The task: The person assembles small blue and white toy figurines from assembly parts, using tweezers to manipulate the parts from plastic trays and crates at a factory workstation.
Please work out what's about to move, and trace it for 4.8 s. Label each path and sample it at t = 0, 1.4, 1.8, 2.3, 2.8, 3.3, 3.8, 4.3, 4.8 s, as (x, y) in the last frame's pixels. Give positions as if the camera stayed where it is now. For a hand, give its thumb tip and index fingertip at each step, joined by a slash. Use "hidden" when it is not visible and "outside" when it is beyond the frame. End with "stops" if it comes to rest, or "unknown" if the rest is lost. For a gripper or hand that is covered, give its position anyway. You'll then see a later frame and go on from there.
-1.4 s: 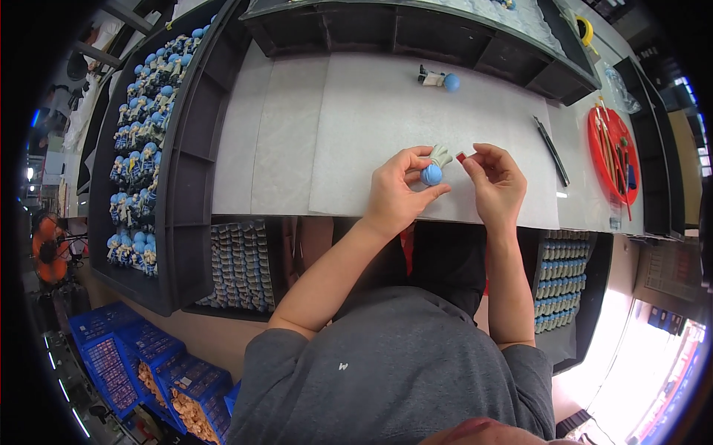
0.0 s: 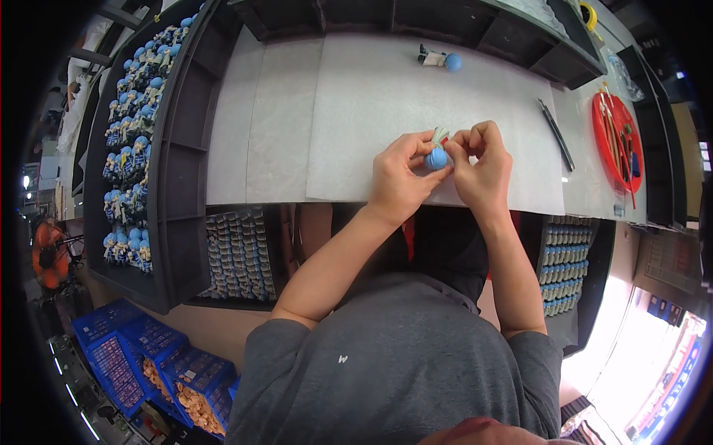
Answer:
blue-haired toy figurine: (437, 151) (612, 272) (574, 306) hidden hidden hidden hidden hidden hidden
small red block: (444, 140) (487, 129) stops
blue-haired toy figurine: (440, 59) (440, 59) (440, 59) (440, 59) (440, 59) (433, 61) (423, 133) stops
left hand: (449, 170)/(434, 146) (407, 153)/(411, 134) (397, 152)/(401, 136) (404, 161)/(408, 145) (432, 165)/(440, 149) (425, 146)/(433, 136) (392, 119)/(408, 104) (400, 120)/(411, 104) (406, 128)/(407, 104)
right hand: (458, 136)/(476, 138) (609, 277)/(612, 276) (573, 310)/(577, 311) (574, 303)/(577, 304) (598, 179)/(605, 169) (429, 75)/(419, 42) (439, 161)/(448, 124) (437, 164)/(448, 128) (439, 161)/(458, 123)

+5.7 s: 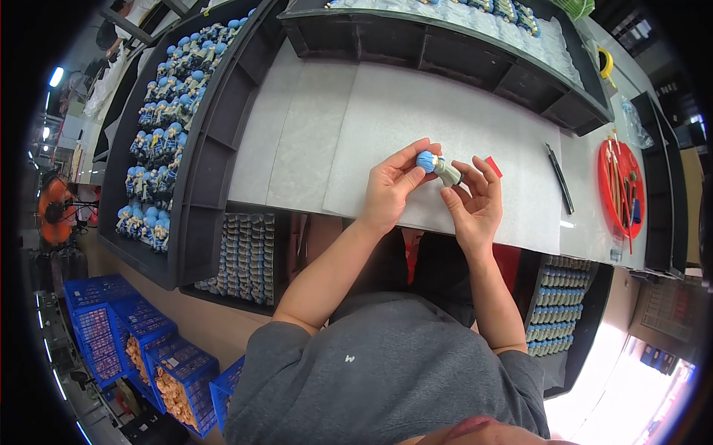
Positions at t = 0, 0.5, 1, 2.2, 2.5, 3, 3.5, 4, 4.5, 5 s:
blue-haired toy figurine: (439, 168) (440, 172) (439, 172) (581, 293) (525, 371) (490, 366) hidden hidden hidden hidden
left hand: (423, 167)/(428, 140) (423, 169)/(433, 143) (422, 170)/(431, 142) (404, 161)/(413, 148) (397, 148)/(405, 138) (394, 149)/(400, 139) (408, 167)/(414, 156) (440, 199)/(448, 187) (444, 34)/(455, 19) (409, 4)/outside
right hand: (446, 190)/(475, 159) (451, 195)/(476, 162) (458, 200)/(475, 162) (574, 296)/(591, 292) (523, 375)/(532, 371) (484, 372)/(493, 365) (488, 370)/(486, 372) (586, 293)/(596, 278) (571, 71)/(568, 40) (530, 37)/(518, 5)

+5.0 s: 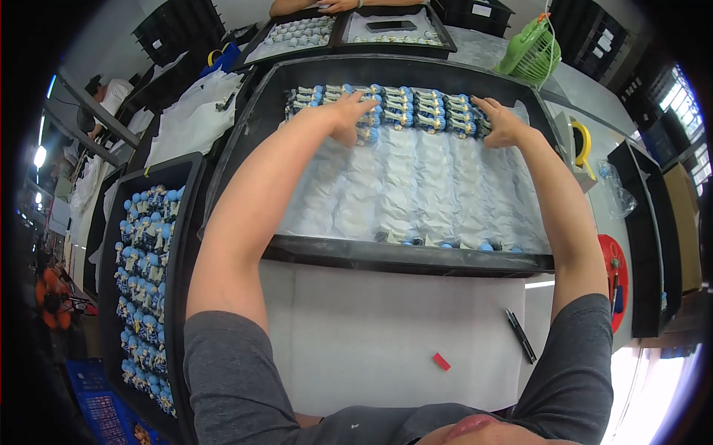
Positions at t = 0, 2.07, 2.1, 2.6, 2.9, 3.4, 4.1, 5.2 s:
small red block: (441, 362) (441, 362) (441, 362) (441, 362) (441, 362) (441, 362) (441, 362) (438, 348)
blue-haired toy figurine: hidden hidden hidden (397, 383) (378, 397) (388, 390) (402, 389) (409, 388)
blue-haired toy figurine: hidden (368, 349) (370, 343) (374, 357) (377, 367) stops
blue-haired toy figurine: hidden (372, 329) (372, 323) (365, 314) stops
left hand: (345, 144)/(376, 102) (365, 348)/(378, 321) (364, 349)/(374, 321) (356, 395)/(371, 372) (360, 387)/(378, 376) (372, 381)/(386, 367) (387, 394)/(396, 373) (406, 396)/(403, 384)
right hand: (491, 142)/(474, 98) (435, 338)/(431, 319) (427, 338)/(422, 320) (405, 397)/(414, 377) (403, 412)/(398, 392) (408, 403)/(406, 383) (408, 401)/(435, 378) (446, 351)/(448, 340)

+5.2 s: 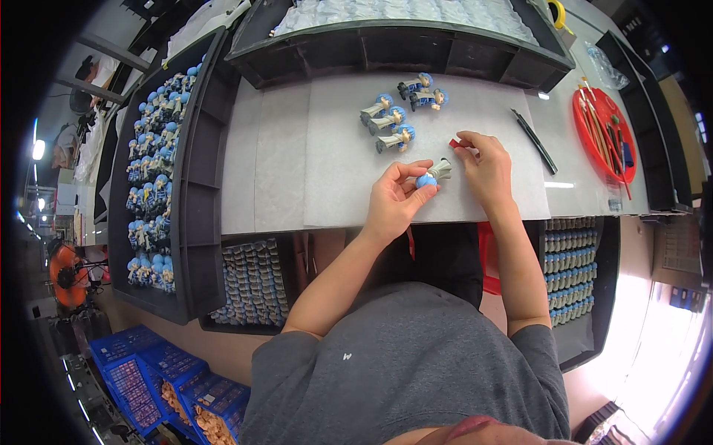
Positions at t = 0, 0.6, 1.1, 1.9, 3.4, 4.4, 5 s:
small red block: (456, 144) (445, 158) (442, 158) (465, 151) stops
blue-haired toy figurine: (396, 138) (396, 138) (396, 138) (396, 138) (396, 138) (398, 136) (403, 165)
left hand: (432, 188)/(426, 172) (434, 194)/(426, 179) (433, 195)/(426, 181) (425, 190)/(428, 172) (388, 182)/(390, 160) (372, 176)/(374, 159) (381, 154)/(392, 138)
right hand: (465, 148)/(465, 135) (450, 165)/(454, 150) (445, 163)/(456, 152) (453, 189)/(452, 172) (516, 343)/(518, 339) (404, 136)/(406, 110) (430, 162)/(416, 162)

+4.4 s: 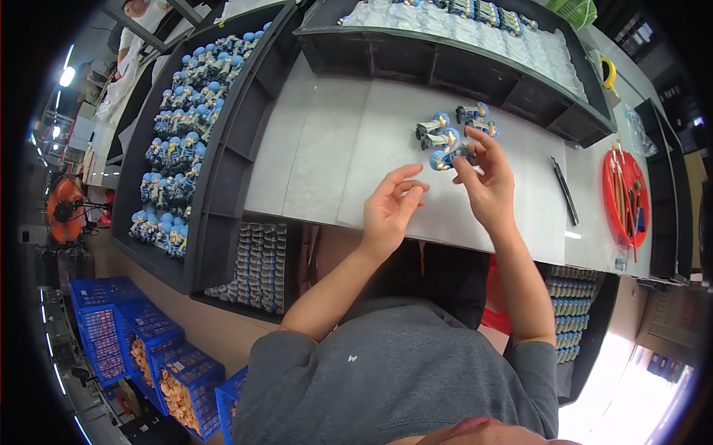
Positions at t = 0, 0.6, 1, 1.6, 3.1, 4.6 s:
blue-haired toy figurine: (451, 158) (447, 186) (452, 183) (456, 186) (584, 336) hidden
left hand: (418, 189)/(423, 174) (431, 170)/(443, 158) (445, 182)/(448, 160) (450, 202)/(449, 176) (423, 188)/(433, 175) (460, 148)/(462, 131)
right hand: (457, 160)/(464, 135) (473, 190)/(458, 185) (463, 205)/(480, 184) (503, 189)/(506, 176) (578, 343)/(584, 340) (520, 234)/(522, 223)

